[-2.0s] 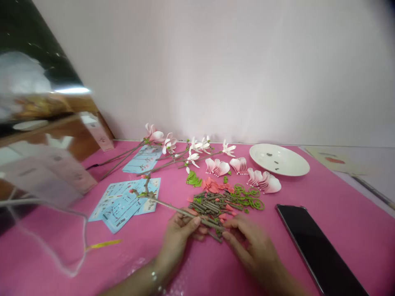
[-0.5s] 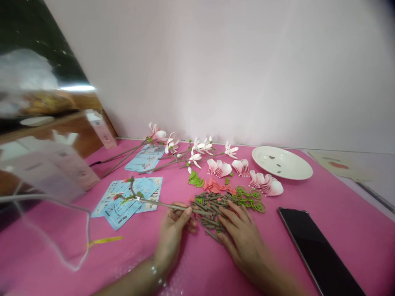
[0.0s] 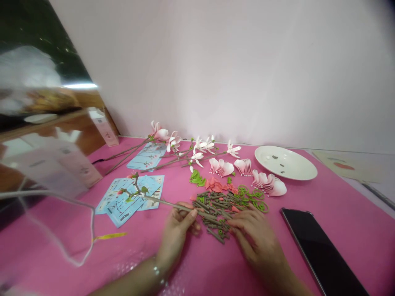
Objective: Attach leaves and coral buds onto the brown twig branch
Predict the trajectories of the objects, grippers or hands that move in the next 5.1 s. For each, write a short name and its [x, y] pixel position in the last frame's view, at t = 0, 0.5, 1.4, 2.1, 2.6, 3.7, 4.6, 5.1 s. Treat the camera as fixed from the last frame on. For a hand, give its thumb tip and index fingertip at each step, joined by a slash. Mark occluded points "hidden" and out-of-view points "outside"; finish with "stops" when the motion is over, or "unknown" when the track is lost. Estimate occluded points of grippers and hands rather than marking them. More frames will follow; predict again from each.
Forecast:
brown twig branch with green leaves and coral buds: [174, 206] [177, 206] [177, 207] [177, 208] [177, 208] [175, 209] [182, 203] [181, 205]
right hand: [235, 226]/[228, 228] [234, 229]/[229, 227] [234, 228]/[231, 228] [235, 229]/[231, 229] [232, 229]/[228, 227] [236, 230]/[236, 235] [227, 244]/[227, 248] [233, 239]/[233, 251]

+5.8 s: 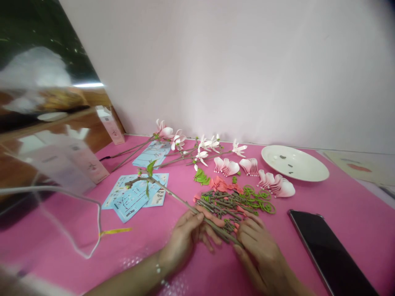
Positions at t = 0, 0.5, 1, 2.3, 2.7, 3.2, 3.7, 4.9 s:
brown twig branch with green leaves and coral buds: [186, 205] [186, 206] [180, 211] [183, 213] [185, 218] [185, 213] [177, 205] [170, 196]
left hand: [204, 214]/[210, 219] [204, 212]/[212, 219] [197, 208]/[202, 233] [164, 184]/[162, 206] [167, 188]/[163, 209] [172, 187]/[170, 205] [190, 195]/[197, 198] [171, 186]/[183, 197]
right hand: [238, 243]/[240, 256] [237, 243]/[239, 254] [238, 241]/[237, 247] [243, 247]/[238, 262] [238, 249]/[230, 258] [234, 246]/[232, 260] [221, 254]/[216, 253] [198, 237]/[201, 250]

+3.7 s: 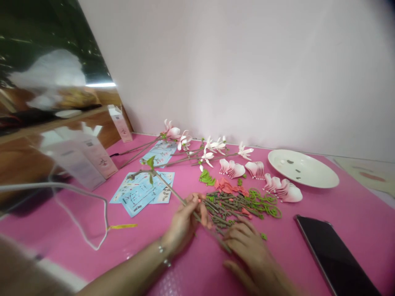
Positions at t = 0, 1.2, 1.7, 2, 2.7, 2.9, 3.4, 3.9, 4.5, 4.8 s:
brown twig branch with green leaves and coral buds: [184, 203] [177, 194] [180, 195] [192, 207] [242, 247] [241, 249] [230, 249] [242, 260] [237, 271] [238, 270]
left hand: [198, 194]/[204, 198] [179, 185]/[190, 195] [183, 188]/[193, 199] [195, 197]/[199, 209] outside outside outside/[239, 293] outside [231, 278]/[240, 293] [232, 275]/outside
right hand: [226, 253]/[222, 252] [204, 236]/[206, 249] [217, 212]/[215, 218] [236, 218]/[231, 222] [240, 235]/[239, 245] [240, 247]/[233, 252] [241, 251]/[231, 217] [256, 237]/[246, 239] [253, 250]/[249, 258] [252, 246]/[246, 254]

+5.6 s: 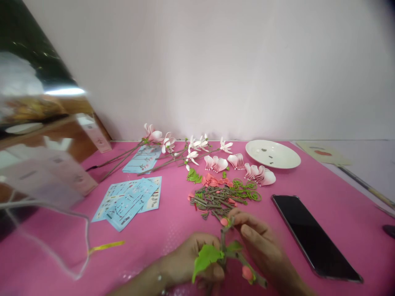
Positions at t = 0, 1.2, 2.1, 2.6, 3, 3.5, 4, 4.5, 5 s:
brown twig branch with green leaves and coral buds: [223, 258] [219, 249] [217, 246] [216, 253] [218, 259] [224, 261] [223, 267] [215, 269] [211, 278]
left hand: [229, 283]/[216, 266] [223, 257]/[217, 255] [221, 248]/[216, 248] [216, 237]/[209, 234] [222, 253]/[211, 247] [227, 257]/[225, 248] [224, 248]/[230, 265] [208, 273]/[211, 264] [205, 291]/[211, 278]
right hand: [242, 226]/[232, 226] [244, 227]/[241, 224] [236, 240]/[239, 242] [231, 249]/[235, 255] [231, 256]/[236, 266] [231, 262]/[237, 273] [225, 271]/[235, 279] [246, 244]/[243, 230] [228, 260]/[231, 264]

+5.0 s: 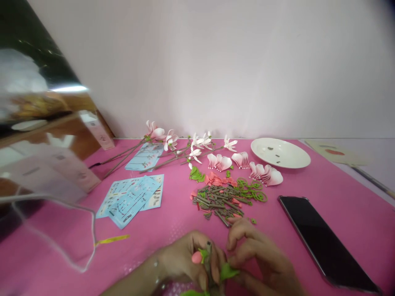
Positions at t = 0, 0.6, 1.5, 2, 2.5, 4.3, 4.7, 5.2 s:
brown twig branch with green leaves and coral buds: [214, 284] [215, 275] [233, 292] [230, 295] outside [221, 285] [218, 276] [211, 237]
left hand: outside/[213, 283] [212, 276]/[215, 268] [217, 247]/[205, 275] outside [214, 287]/outside outside/[203, 293] outside/[215, 274] [220, 236]/[211, 235]
right hand: [232, 265]/[236, 270] [237, 268]/[245, 278] [240, 273]/[239, 274] [230, 283]/[244, 295] [236, 289]/[244, 290] unknown

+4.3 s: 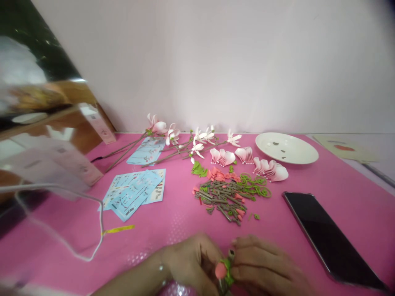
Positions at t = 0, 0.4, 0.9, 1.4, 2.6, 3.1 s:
brown twig branch with green leaves and coral buds: [225, 280] [222, 271] [215, 232] [226, 234] [219, 231] [227, 245]
left hand: outside/[206, 286] outside/[218, 269] [223, 231]/[214, 230] [239, 250]/[219, 244] [230, 245]/[218, 241] [209, 216]/[214, 225]

